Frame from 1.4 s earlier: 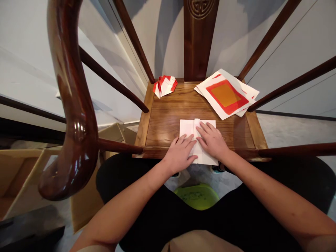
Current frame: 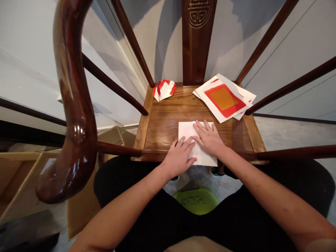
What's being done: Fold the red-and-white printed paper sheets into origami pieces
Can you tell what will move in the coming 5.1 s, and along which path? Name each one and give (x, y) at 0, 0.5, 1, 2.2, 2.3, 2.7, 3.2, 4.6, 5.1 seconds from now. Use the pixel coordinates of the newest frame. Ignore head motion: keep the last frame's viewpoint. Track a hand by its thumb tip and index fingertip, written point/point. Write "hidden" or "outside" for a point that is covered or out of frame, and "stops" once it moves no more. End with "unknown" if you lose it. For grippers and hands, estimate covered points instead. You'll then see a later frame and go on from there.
partly folded white paper sheet with red edges: (197, 143) (196, 141) (190, 132) (187, 137) stops
left hand: (196, 159)/(195, 144) (195, 157)/(197, 147) (188, 144)/(187, 143) (190, 151)/(189, 148) (190, 150)/(187, 149) (189, 148)/(186, 148) (188, 147)/(184, 150) (187, 148)/(185, 148) (188, 149)/(186, 146)
right hand: (194, 137)/(193, 124) (202, 133)/(198, 124) (193, 157)/(189, 144) (190, 148)/(190, 151) (191, 147)/(191, 148) (192, 146)/(194, 148) (192, 143)/(191, 143) (188, 169)/(184, 154) (186, 169)/(186, 153)

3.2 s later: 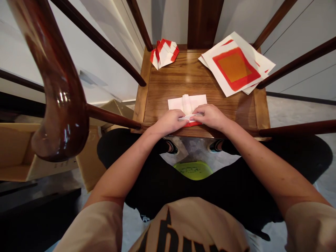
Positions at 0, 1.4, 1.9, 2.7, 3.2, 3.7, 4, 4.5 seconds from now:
left hand: (188, 121)/(184, 124) (187, 122)/(185, 123) (188, 123)/(186, 121) (184, 139)/(187, 127) (185, 144)/(187, 128) (187, 142)/(188, 126) (189, 142)/(191, 127) (190, 141)/(191, 127)
right hand: (192, 118)/(192, 117) (187, 142)/(183, 128) (185, 143)/(186, 127) (186, 141)/(186, 126) (188, 141)/(186, 127) (189, 141)/(188, 126) (193, 139)/(192, 125) (194, 139)/(196, 124)

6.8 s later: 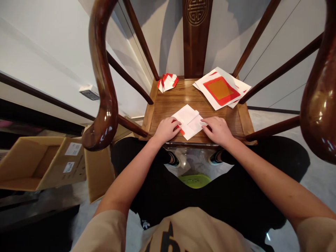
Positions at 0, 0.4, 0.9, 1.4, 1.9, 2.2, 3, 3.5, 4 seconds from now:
partly folded white paper sheet with red edges: (187, 122) (188, 122) (190, 125) (190, 134) (193, 128) stops
left hand: (180, 128)/(181, 125) (184, 126)/(181, 126) (184, 128)/(183, 127) (186, 130)/(188, 130) (191, 145)/(190, 134) (189, 143)/(189, 138) (191, 132)/(190, 133) (193, 133)/(189, 134) (192, 134)/(189, 134)
right hand: (203, 127)/(201, 122) (201, 130)/(199, 125) (199, 138)/(199, 133) (203, 137)/(196, 136) (195, 144)/(194, 132) (196, 143)/(192, 138) (194, 131)/(195, 134) stops

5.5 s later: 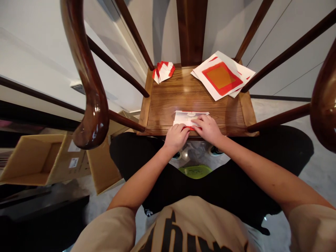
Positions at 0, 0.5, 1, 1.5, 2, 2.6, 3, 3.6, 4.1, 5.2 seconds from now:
left hand: (189, 133)/(189, 130) (189, 137)/(191, 129) (190, 138)/(192, 130) (190, 137)/(192, 130) (189, 137)/(191, 129) (190, 137)/(191, 130) (191, 138)/(191, 130) (192, 136)/(191, 130) (192, 134)/(192, 130) (194, 139)/(195, 132)
right hand: (193, 127)/(191, 122) (193, 126)/(192, 122) (194, 126)/(192, 121) (195, 126)/(192, 122) (196, 125)/(193, 121) (194, 145)/(192, 130) (208, 146)/(206, 132) (201, 117)/(196, 111) (196, 125)/(193, 122) (194, 126)/(190, 119)

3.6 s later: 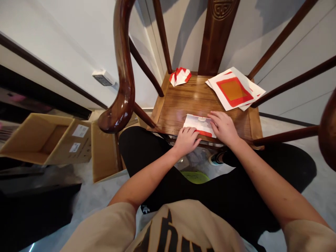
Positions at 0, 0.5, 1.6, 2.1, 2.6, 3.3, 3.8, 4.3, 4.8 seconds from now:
left hand: (200, 139)/(199, 134) (201, 137)/(201, 133) (202, 141)/(203, 136) (198, 134)/(201, 131) (197, 130)/(198, 127) (196, 125)/(197, 124) (197, 128)/(197, 119) stops
right hand: (212, 122)/(207, 115) (205, 129)/(202, 126) (203, 129)/(200, 123) (203, 131)/(199, 128) (206, 126)/(201, 124) (204, 128)/(200, 126) (204, 132)/(203, 118) (199, 135)/(200, 119) (199, 132)/(200, 118)

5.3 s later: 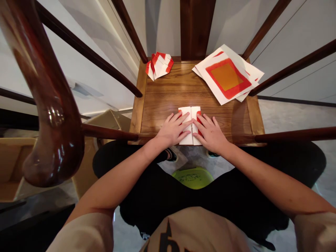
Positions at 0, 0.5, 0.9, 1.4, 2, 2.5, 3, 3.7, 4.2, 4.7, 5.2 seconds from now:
partly folded white paper sheet with red edges: (191, 126) (190, 127) (191, 126) (192, 126) (195, 126) (197, 126) (193, 123) (193, 123) (193, 120) stops
left hand: (189, 133)/(193, 121) (187, 129)/(186, 126) (181, 126)/(185, 119) (184, 133)/(183, 130) (189, 137)/(191, 132) (189, 143)/(191, 133) (184, 135)/(188, 132) (188, 136)/(189, 133) (189, 132)/(187, 132) (190, 128)/(185, 130) (190, 127)/(187, 129)
right hand: (193, 134)/(192, 121) (194, 135)/(192, 121) (197, 131)/(194, 120) (202, 126)/(196, 117) (201, 131)/(197, 124) (192, 145)/(191, 135) (201, 135)/(194, 133) (198, 136)/(195, 134) (198, 131)/(195, 131) (197, 128)/(196, 130) (198, 127)/(198, 128)

